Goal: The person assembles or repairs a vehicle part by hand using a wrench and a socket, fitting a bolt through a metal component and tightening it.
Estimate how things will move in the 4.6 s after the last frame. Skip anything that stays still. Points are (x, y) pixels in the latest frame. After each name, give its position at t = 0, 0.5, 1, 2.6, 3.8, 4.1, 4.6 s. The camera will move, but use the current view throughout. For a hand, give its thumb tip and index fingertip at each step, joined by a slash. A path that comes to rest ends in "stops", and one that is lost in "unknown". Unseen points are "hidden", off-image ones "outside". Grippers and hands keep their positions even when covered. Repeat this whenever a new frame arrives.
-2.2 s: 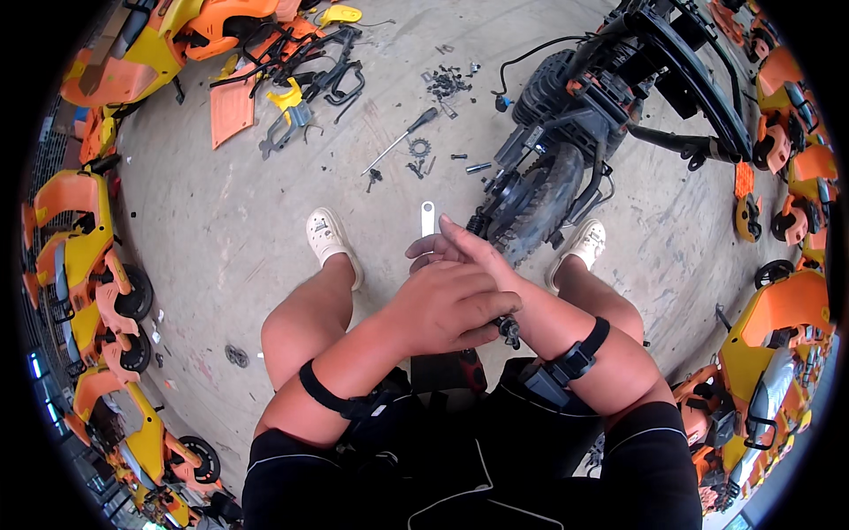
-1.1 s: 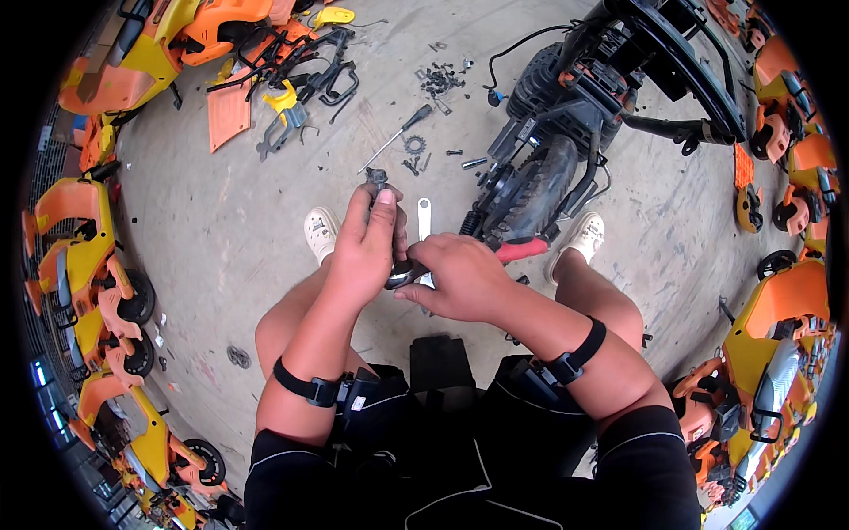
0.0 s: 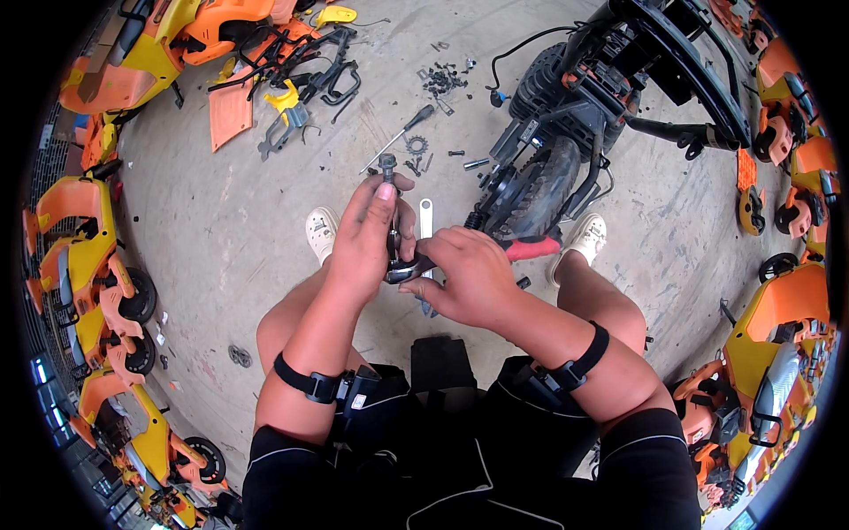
silver adjustable wrench: (426, 231) (426, 231) (426, 231) (426, 231) (377, 267) (380, 267) (407, 237)
red-handled ratchet with socket: (471, 260) (469, 260) (354, 227) hidden hidden hidden hidden
dark steel bolt: (387, 170) (392, 170) (320, 176) (371, 197) hidden hidden hidden
left hand: (387, 184)/(408, 180) (387, 188)/(410, 190) (327, 194)/(322, 191) (375, 225)/(363, 217) (387, 237)/(377, 250) (405, 233)/(396, 243) (351, 173)/(353, 181)
right hand: (412, 288)/(429, 261) (410, 289)/(421, 255) (435, 222)/(442, 210) (424, 275)/(437, 271) (434, 262)/(453, 260) (434, 259)/(450, 256) (460, 213)/(466, 211)

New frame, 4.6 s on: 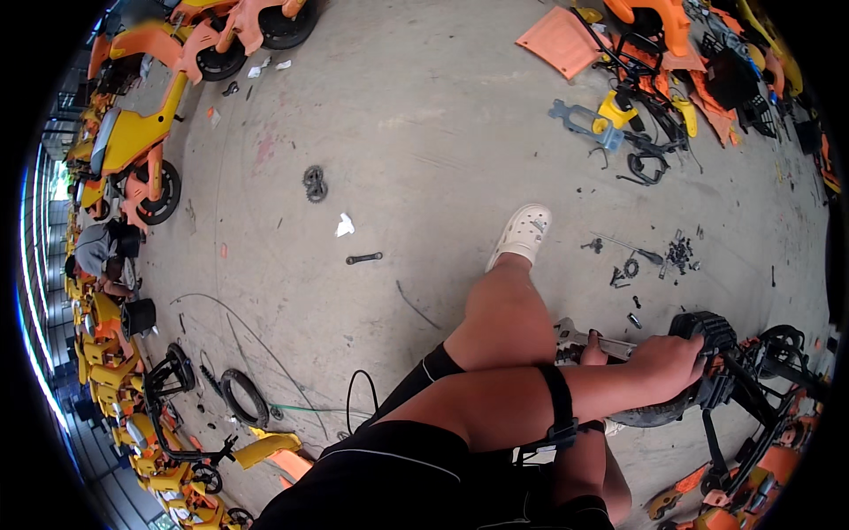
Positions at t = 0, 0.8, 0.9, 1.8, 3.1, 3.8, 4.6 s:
silver adjustable wrench: (600, 343) (714, 372) (643, 365) (662, 407) (661, 403) (680, 401) (714, 432)
dark steel bolt: hidden (695, 246) (687, 256) (681, 365) (661, 387) (655, 417) (644, 456)
left hand: (696, 362)/(685, 353) (693, 254)/(678, 270) (684, 262)/(664, 261) (674, 373)/(664, 356) (656, 397)/(649, 381) (669, 386)/(665, 368) (632, 462)/(639, 443)
right hand: (600, 339)/(599, 338) (713, 359)/(711, 345) (652, 332)/(650, 336) (641, 407)/(650, 401) (644, 405)/(649, 409) (666, 412)/(679, 416) (728, 411)/(735, 406)

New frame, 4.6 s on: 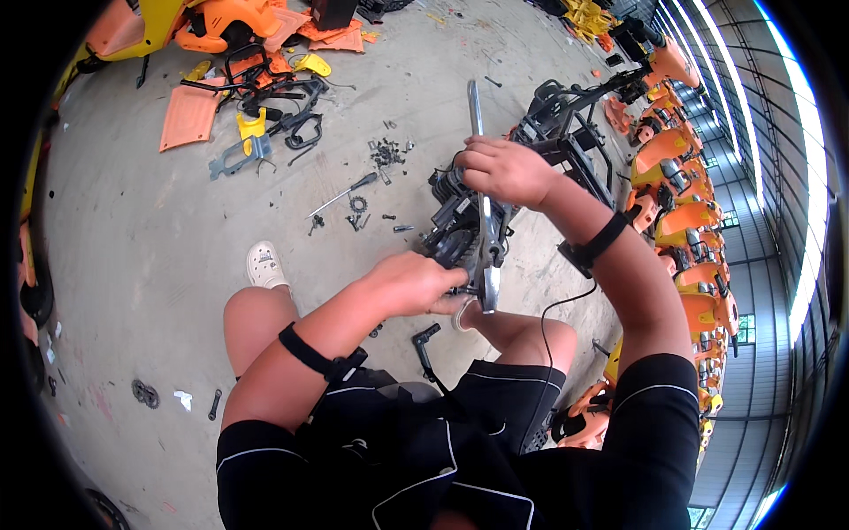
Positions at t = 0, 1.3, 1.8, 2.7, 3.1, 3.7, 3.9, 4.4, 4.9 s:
silver adjustable wrench: (484, 212) (484, 159) (499, 228) (515, 295) (538, 299) (519, 227) (504, 245) (495, 238) (538, 257)
red-handled ratchet with socket: hidden hidden hidden hidden hidden hidden (474, 312) (445, 270) (451, 281)
dark steel bolt: (464, 290) (454, 239) (474, 292) (447, 231) (448, 253) (478, 302) (469, 287) (434, 204) (453, 229)
left hand: (460, 304)/(448, 290) (451, 249)/(438, 240) (476, 308)/(471, 289) (444, 241)/(431, 237) (447, 263)/(434, 257) (471, 313)/(467, 294) (472, 300)/(464, 279) (446, 211)/(435, 212) (454, 242)/(438, 234)
right hand: (480, 189)/(477, 180) (492, 195)/(489, 179) (501, 197)/(497, 185) (521, 313)/(504, 304) (532, 332)/(521, 289) (530, 163)/(523, 169) (524, 189)/(518, 192) (537, 268)/(531, 258) (524, 239)/(529, 214)

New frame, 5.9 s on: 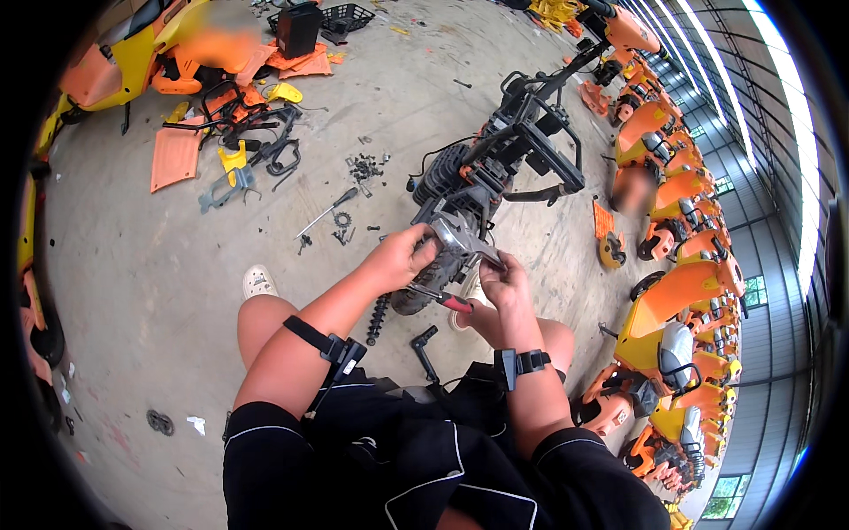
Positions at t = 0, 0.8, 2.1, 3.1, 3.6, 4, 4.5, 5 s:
silver adjustable wrench: (475, 248) (479, 226) (488, 251) (506, 245) (512, 243) (488, 239) (429, 181) (463, 197)
red-handled ratchet with socket: (436, 295) hidden (395, 280) hidden hidden (411, 267) hidden hidden
dark steel bolt: (430, 236) (421, 240) (409, 216) hidden hidden (409, 213) (413, 233) (422, 249)
left hand: (440, 244)/(434, 236) (424, 251)/(409, 248) (414, 221)/(401, 227) (423, 285)/(420, 274) (431, 278)/(430, 263) (416, 219)/(406, 224) (417, 245)/(406, 237) (428, 263)/(423, 246)
right hand: (502, 252)/(497, 249) (464, 214)/(459, 196) (522, 274)/(519, 263) unknown

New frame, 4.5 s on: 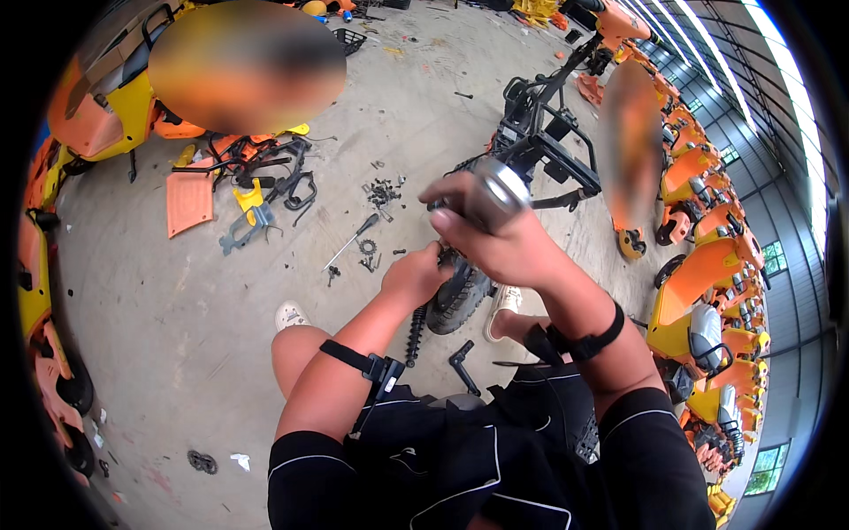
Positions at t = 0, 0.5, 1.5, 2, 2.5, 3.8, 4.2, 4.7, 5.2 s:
silver adjustable wrench: (467, 212) (488, 214) (510, 246) (492, 237) (504, 268) (464, 209) (496, 256) (511, 275) (495, 268)
red-handled ratchet with socket: hidden hidden (437, 307) (461, 317) (490, 329) hidden hidden (477, 329) (462, 317)
dark steel bolt: (446, 256) (458, 271) (442, 257) (487, 309) (467, 272) (471, 292) (484, 301) (477, 272) (462, 270)
left hand: (451, 267)/(439, 260) (466, 285)/(458, 268) (448, 266)/(434, 263) (483, 323)/(479, 304) (481, 280)/(475, 263) (469, 304)/(458, 293) (483, 316)/(470, 300) (486, 284)/(478, 272) (472, 278)/(457, 275)
right hand: (434, 222)/(434, 208) (482, 164)/(483, 168) (494, 248)/(482, 224) (470, 183)/(474, 191) (541, 265)/(535, 260) (427, 161)/(429, 163) (480, 208)/(482, 213) (541, 281)/(538, 278) (526, 274)/(522, 274)

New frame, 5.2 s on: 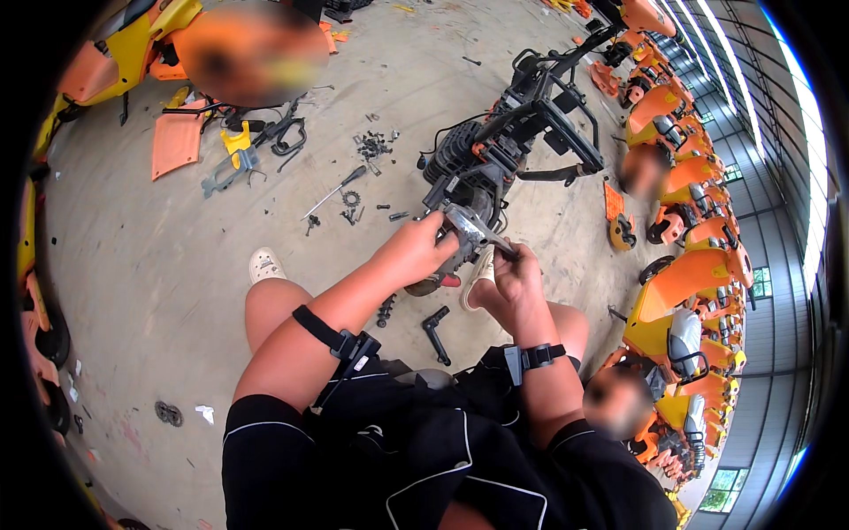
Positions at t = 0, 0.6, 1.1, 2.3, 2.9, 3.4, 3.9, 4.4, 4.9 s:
silver adjustable wrench: (480, 233) (500, 225) (483, 226) (502, 195) (496, 232) (490, 227) (505, 229) (466, 196) (492, 236)
red-handled ratchet with socket: (439, 278) (449, 276) (442, 275) hidden hidden (432, 262) hidden hidden hidden
dark steel bolt: (444, 228) (450, 225) (445, 220) (447, 236) (477, 279) (428, 206) (435, 224) (469, 277) (453, 228)
left hand: (454, 238)/(439, 233) (459, 234)/(449, 222) (457, 229)/(446, 221) (447, 250)/(435, 239) (472, 297)/(463, 271) (440, 213)/(424, 205) (437, 241)/(422, 234) (461, 295)/(455, 278) (455, 245)/(439, 225)
right hand: (513, 244)/(509, 243) (530, 225)/(526, 223) (515, 238)/(510, 236) (489, 179)/(479, 154) (487, 168)/(487, 171) (541, 251)/(535, 245) (497, 225)/(494, 184) (443, 152)/(442, 157) (523, 247)/(518, 242)

